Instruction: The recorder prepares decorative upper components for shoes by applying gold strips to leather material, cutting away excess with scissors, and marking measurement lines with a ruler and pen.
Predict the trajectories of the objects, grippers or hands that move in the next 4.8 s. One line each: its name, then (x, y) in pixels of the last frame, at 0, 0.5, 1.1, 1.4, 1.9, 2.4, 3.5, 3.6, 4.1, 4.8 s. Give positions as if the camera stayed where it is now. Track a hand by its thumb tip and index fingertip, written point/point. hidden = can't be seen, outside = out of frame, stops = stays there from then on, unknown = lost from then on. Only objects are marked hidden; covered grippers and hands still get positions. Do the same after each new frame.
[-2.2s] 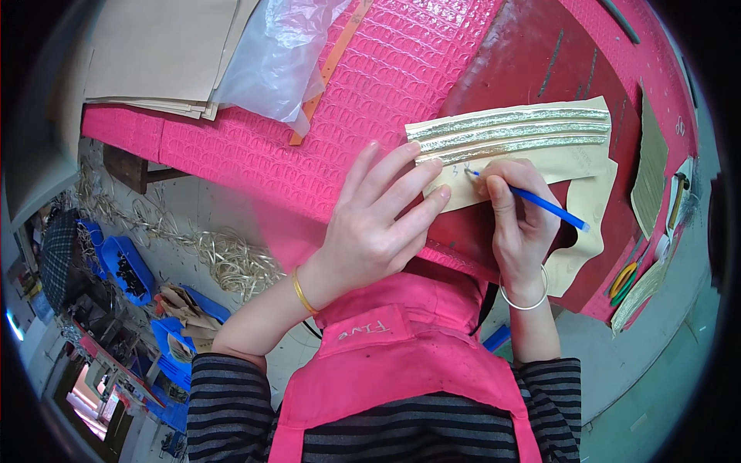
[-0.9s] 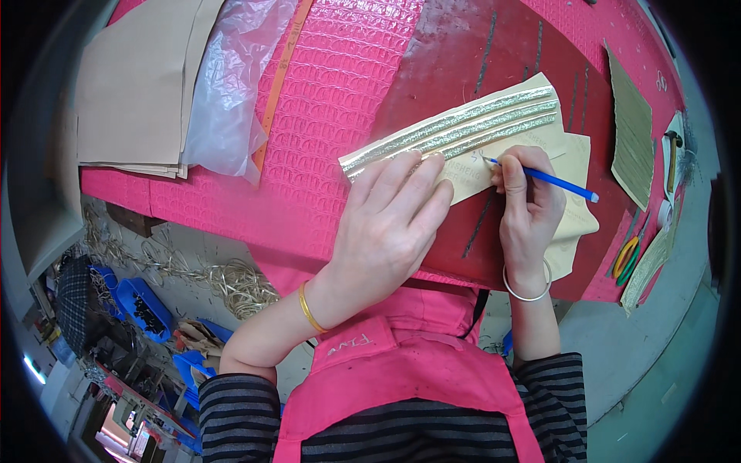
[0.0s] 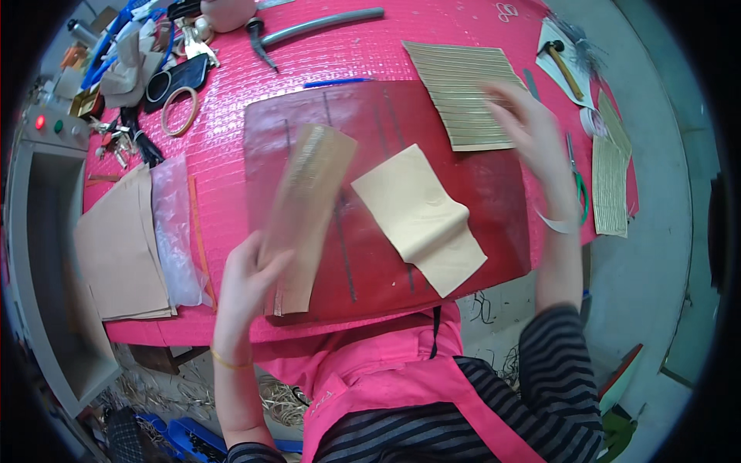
beige piece with three gold strips: (303, 216) (281, 219) (277, 238) (276, 237) (280, 242) (305, 247) (340, 278) (338, 279) (355, 291) (285, 293)
yellow and green scissors: (577, 185) (598, 209) (428, 326) (424, 320) (422, 320) (418, 319) (396, 317) (396, 314) (381, 312) (415, 307)
left hand: (286, 256)/(278, 232) (320, 242)/(315, 219) (334, 262)/(325, 227) (333, 264)/(325, 226) (342, 278)/(332, 238) (359, 295)/(345, 250) (387, 333)/(372, 278) (387, 335)/(373, 281) (395, 348)/(384, 298) (331, 338)/(316, 292)
right hand: (494, 112)/(491, 94) (591, 215)/(612, 189) (458, 382)/(406, 303) (439, 377)/(402, 298) (426, 372)/(405, 297) (436, 377)/(404, 290) (422, 374)/(390, 273) (421, 371)/(390, 276) (407, 372)/(381, 259) (455, 349)/(410, 262)

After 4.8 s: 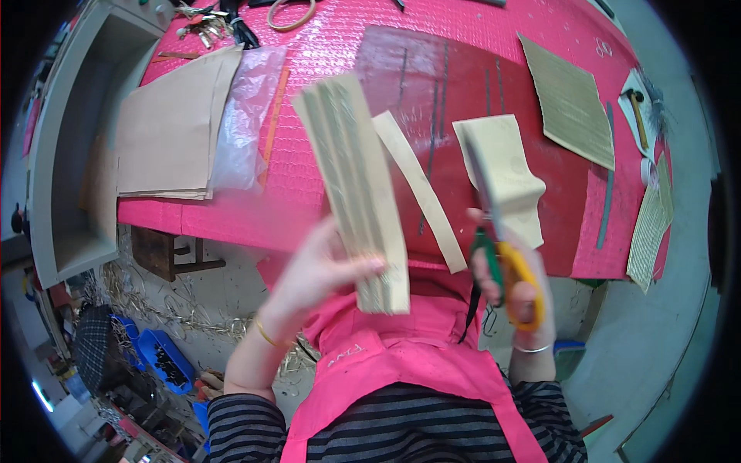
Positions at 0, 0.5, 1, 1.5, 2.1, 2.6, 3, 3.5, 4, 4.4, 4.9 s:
beige piece with three gold strips: (364, 191) (429, 57) (435, 71) (435, 71) (435, 71) (435, 71) (435, 71) (435, 52) (457, 104) (440, 179) (440, 179)
blue pen: hidden hidden hidden hidden hidden hidden hidden hidden (451, 52) (454, 35) (456, 99)
yellow and green scissors: (498, 237) (623, 204) (623, 216) stops
creased beige sheet: (505, 177) (505, 177) (506, 188) (449, 276) (210, 315) (117, 180) (127, 191) (98, 195) stops
orange ruler: (273, 122) (273, 122) (273, 122) (273, 122) (273, 122) (273, 122) (273, 122) (273, 122) (273, 122) (273, 122) (278, 102)
left hand: (385, 262)/(380, 214) (407, 69)/(407, 41) (404, 160)/(375, 153) (253, 341)/(226, 322) (229, 298)/(230, 286) (105, 173)/(103, 163) (99, 190)/(102, 198) (427, 114)/(420, 55) (404, 134)/(409, 122) (289, 115)/(274, 112) (278, 123)/(268, 124)
right hand: (525, 291)/(480, 212) (618, 210)/(630, 199) (502, 134)/(497, 112) (457, 189)/(440, 177) (185, 235)/(178, 227) (252, 95)/(248, 94) (336, 99)/(321, 93) (527, 51)/(525, 52) (478, 55)/(472, 52) (467, 52)/(470, 46) (441, 114)/(434, 112)

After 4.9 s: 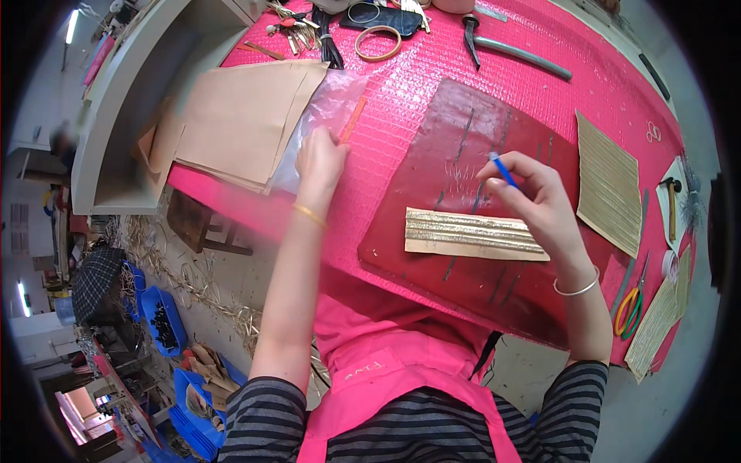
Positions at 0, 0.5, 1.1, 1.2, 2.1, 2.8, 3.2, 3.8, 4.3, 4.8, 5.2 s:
blue pen: (505, 172) (484, 215) (584, 272) (577, 275) (536, 268) (623, 287) (557, 277) (548, 278) (547, 279) (541, 278) (565, 275)
orange ruler: (348, 127) (355, 131) (518, 235) (504, 243) (470, 244) (482, 251) (476, 249) (474, 248) (475, 248) (477, 248) (480, 244)
left hand: (344, 145)/(334, 144) (340, 147)/(329, 143) (489, 301)/(498, 260) (484, 305)/(496, 266) (463, 285)/(478, 244) (457, 279)/(478, 247) (469, 287)/(497, 259) (469, 286)/(495, 260) (469, 285)/(495, 260) (472, 287)/(496, 256) (476, 291)/(500, 251)
right hand: (488, 184)/(483, 179) (471, 229)/(466, 230) (563, 273)/(559, 271) (557, 276)/(554, 275) (519, 271)/(522, 264) (607, 270)/(593, 252) (529, 266)/(530, 273) (517, 266)/(523, 269) (518, 267)/(524, 269) (530, 279)/(537, 273) (541, 275)/(541, 275)

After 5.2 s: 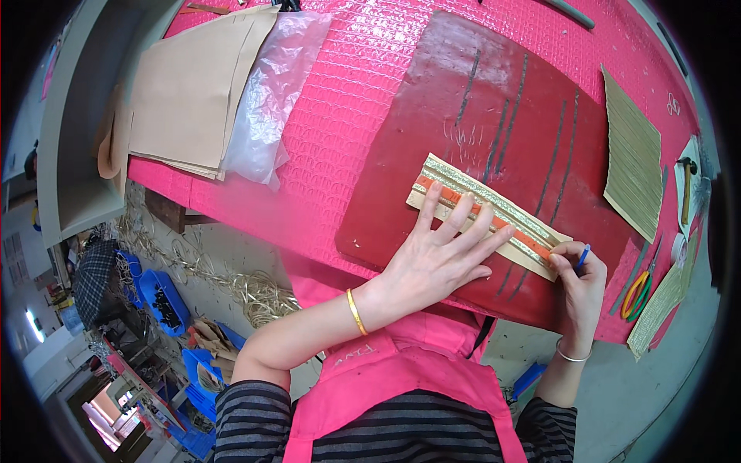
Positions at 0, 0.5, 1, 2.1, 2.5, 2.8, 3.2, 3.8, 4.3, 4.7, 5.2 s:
blue pen: (581, 259) (584, 258) (609, 271) (556, 257) (579, 252) (573, 253) (573, 256) (585, 247) (598, 253) (609, 258) (604, 248)
orange ruler: (486, 218) (491, 213) (492, 215) (491, 214) (495, 203) (494, 201) (496, 203) (498, 205) (498, 206) (498, 207) (563, 167)
left hand: (480, 272)/(511, 230) (484, 271)/(515, 228) (479, 259)/(516, 232) (478, 255)/(515, 231) (492, 261)/(525, 222) (489, 260)/(524, 220) (491, 258)/(526, 223) (481, 242)/(521, 220) unknown
right hand: (555, 256)/(554, 256) (557, 252)/(554, 250) (595, 263)/(576, 260) (554, 255)/(555, 252) (557, 245)/(559, 243) (555, 244)/(557, 242) (557, 249)/(557, 246) (560, 230)/(556, 235) unknown

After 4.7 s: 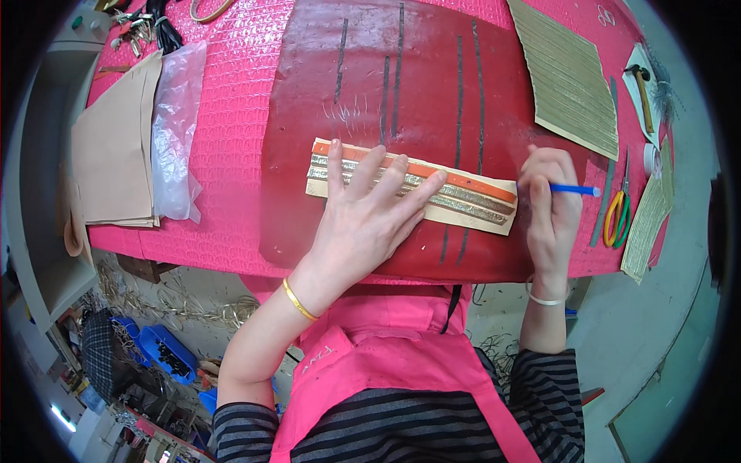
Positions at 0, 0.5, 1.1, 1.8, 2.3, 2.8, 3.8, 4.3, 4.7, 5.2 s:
beige piece with three gold strips: (412, 185) (418, 185) outside (287, 7) stops
blue pen: (560, 188) (556, 179) (629, 212) (576, 228) (522, 213) (520, 219) (521, 229) (524, 226) (528, 223) (521, 222)
orange ruler: (417, 169) (481, 106) (478, 146) (472, 192) (423, 211) (424, 213) (419, 217) (419, 216) (420, 214) (420, 221)
large gold-striped sheet: (567, 79) (567, 79) (567, 79) (435, 133) (425, 126) stops
left hand: (408, 211)/(442, 177) (382, 181)/(390, 147) outside (377, 270)/(394, 242) (420, 260)/(423, 214) (423, 259)/(428, 217) (404, 255)/(451, 218) (411, 252)/(450, 222) (415, 251)/(451, 219) (370, 253)/(391, 206)
right hand: (517, 173)/(515, 180) (538, 186)/(542, 182) (616, 202)/(614, 189) (548, 230)/(541, 220) (503, 221)/(494, 209) (506, 224)/(499, 211) (477, 223)/(486, 221) unknown

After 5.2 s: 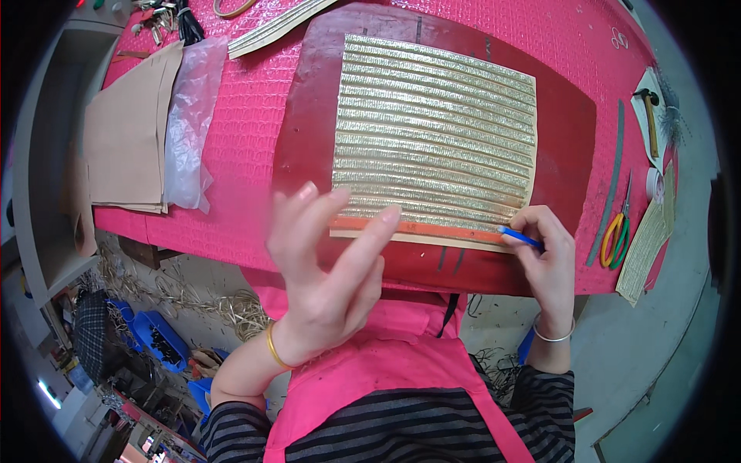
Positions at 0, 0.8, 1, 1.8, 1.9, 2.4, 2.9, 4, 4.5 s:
blue pen: (521, 237) (547, 242) (607, 187) (548, 130) (550, 130) (552, 119) (556, 128) (539, 125) (536, 105)
orange ruler: (423, 229) (450, 213) (519, 119) (449, 119) (450, 119) (450, 115) (444, 116) stops
large gold-striped sheet: (437, 139) (435, 139) (434, 193) stops
left hand: (373, 255)/(397, 212) (399, 106)/(406, 67) (402, 176)/(423, 130) (444, 171)/(454, 114) (441, 172)/(455, 117) (432, 168)/(455, 116) (431, 164)/(469, 118) (435, 160)/(475, 119) (431, 153)/(471, 119)
right hand: (508, 237)/(517, 231) (539, 238)/(540, 228) (573, 188)/(569, 184) (528, 142)/(522, 144) (528, 142)/(522, 144) (549, 127)/(544, 122) (521, 117)/(518, 129) (502, 121)/(506, 124) (509, 104)/(505, 111)

